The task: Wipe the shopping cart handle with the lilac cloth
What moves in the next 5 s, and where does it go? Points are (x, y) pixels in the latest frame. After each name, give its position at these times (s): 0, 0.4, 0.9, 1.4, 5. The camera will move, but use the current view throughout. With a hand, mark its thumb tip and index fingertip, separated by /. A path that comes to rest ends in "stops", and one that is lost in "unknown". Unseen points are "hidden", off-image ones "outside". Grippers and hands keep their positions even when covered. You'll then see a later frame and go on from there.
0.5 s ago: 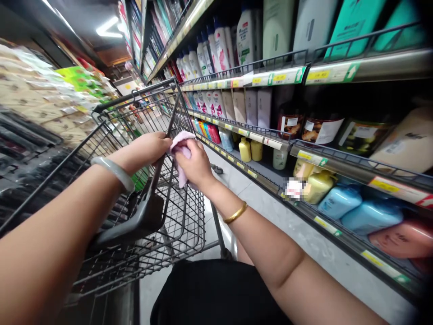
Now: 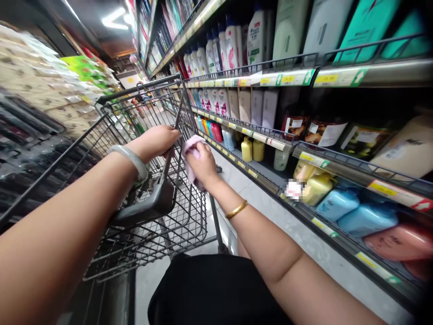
lilac cloth: (191, 157) (187, 154) (186, 154) (193, 162) (179, 159)
right hand: (192, 156)/(192, 152) (186, 151)/(185, 147) (185, 154)/(184, 150) (192, 160)/(192, 157) (180, 150)/(180, 143)

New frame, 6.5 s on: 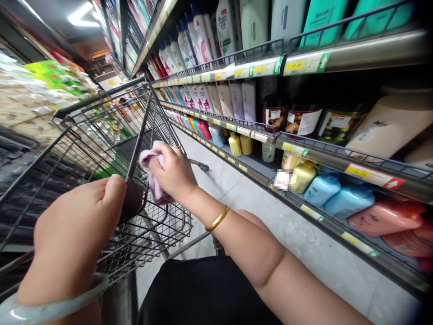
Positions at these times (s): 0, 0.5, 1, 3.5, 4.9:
lilac cloth: (153, 172) (154, 163) (158, 158) hidden (201, 176)
left hand: (117, 182)/(112, 211) (126, 174)/(125, 199) (134, 165)/(135, 189) (163, 151)/(160, 170) (172, 142)/(168, 159)
right hand: (152, 159)/(152, 152) (154, 153)/(155, 147) (158, 151)/(158, 144) unknown

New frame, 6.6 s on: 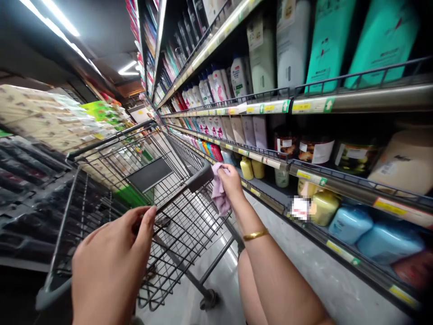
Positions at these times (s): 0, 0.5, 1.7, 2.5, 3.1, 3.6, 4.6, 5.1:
lilac cloth: (219, 190) (225, 194) (215, 203) (222, 193) (207, 194) (173, 203) (173, 211) (204, 196)
gray wire shopping cart: (149, 200) (126, 210) (110, 223) (106, 224) (119, 218) (115, 221) (108, 230) (111, 229)
left hand: (156, 213)/(153, 217) (143, 223)/(142, 243) (136, 235)/(145, 230) (134, 237)/(140, 231) (144, 224)/(150, 230) (147, 226)/(152, 229) (146, 230)/(151, 233) (149, 230)/(149, 235)
right hand: (219, 167)/(219, 165) (222, 173)/(223, 174) (217, 174)/(222, 172) (225, 176)/(231, 171) (208, 179)/(215, 168) (180, 205)/(179, 192) (178, 212)/(178, 197) (206, 184)/(209, 174)

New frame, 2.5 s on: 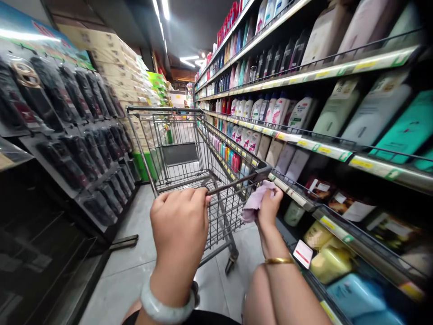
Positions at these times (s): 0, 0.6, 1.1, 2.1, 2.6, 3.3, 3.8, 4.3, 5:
lilac cloth: (257, 200) (251, 194) (237, 187) (237, 193) (251, 194) (249, 192) (254, 192) (245, 196) (247, 195)
gray wire shopping cart: (189, 176) (198, 176) (197, 177) (193, 181) (196, 182) (196, 182) (196, 182) (194, 184) (193, 185)
left hand: (209, 197)/(207, 196) (217, 191)/(211, 198) (221, 194)/(214, 199) (222, 197)/(214, 201) (223, 198)/(215, 202) (222, 198)/(214, 202) (222, 195)/(215, 200) stops
right hand: (269, 186)/(273, 185) (262, 182)/(267, 176) (242, 191)/(247, 180) (241, 195)/(246, 184) (259, 185)/(265, 178) (256, 183)/(267, 173) (253, 189)/(263, 177) (243, 195)/(255, 179) (246, 192)/(257, 183)

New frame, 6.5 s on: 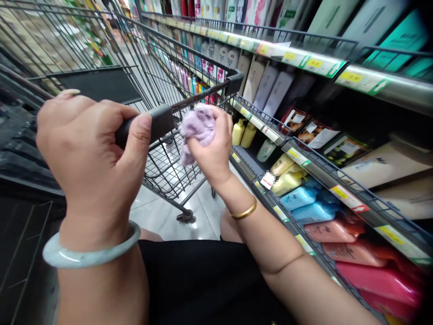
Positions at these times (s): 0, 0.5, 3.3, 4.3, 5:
lilac cloth: (198, 130) (187, 133) (211, 130) (226, 132) (228, 132)
gray wire shopping cart: (135, 113) (121, 109) (116, 104) hidden hidden
left hand: (153, 127)/(154, 125) (151, 123)/(153, 126) (173, 147)/(139, 106) unknown
right hand: (192, 132)/(203, 105) (180, 141)/(190, 115) (207, 129)/(219, 112) (223, 129)/(229, 117) (228, 127)/(233, 119)

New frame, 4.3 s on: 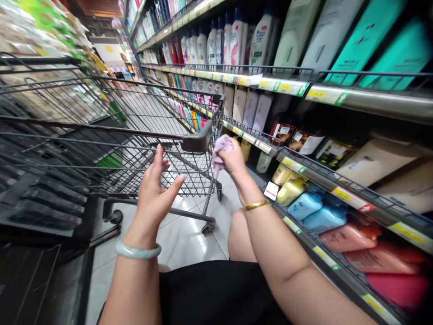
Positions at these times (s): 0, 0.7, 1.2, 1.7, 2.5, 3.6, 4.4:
lilac cloth: (221, 153) (224, 152) (224, 156) (223, 162) (237, 132) (205, 140) (189, 122)
gray wire shopping cart: hidden hidden (143, 141) (124, 143) (110, 141) (129, 148) (129, 153)

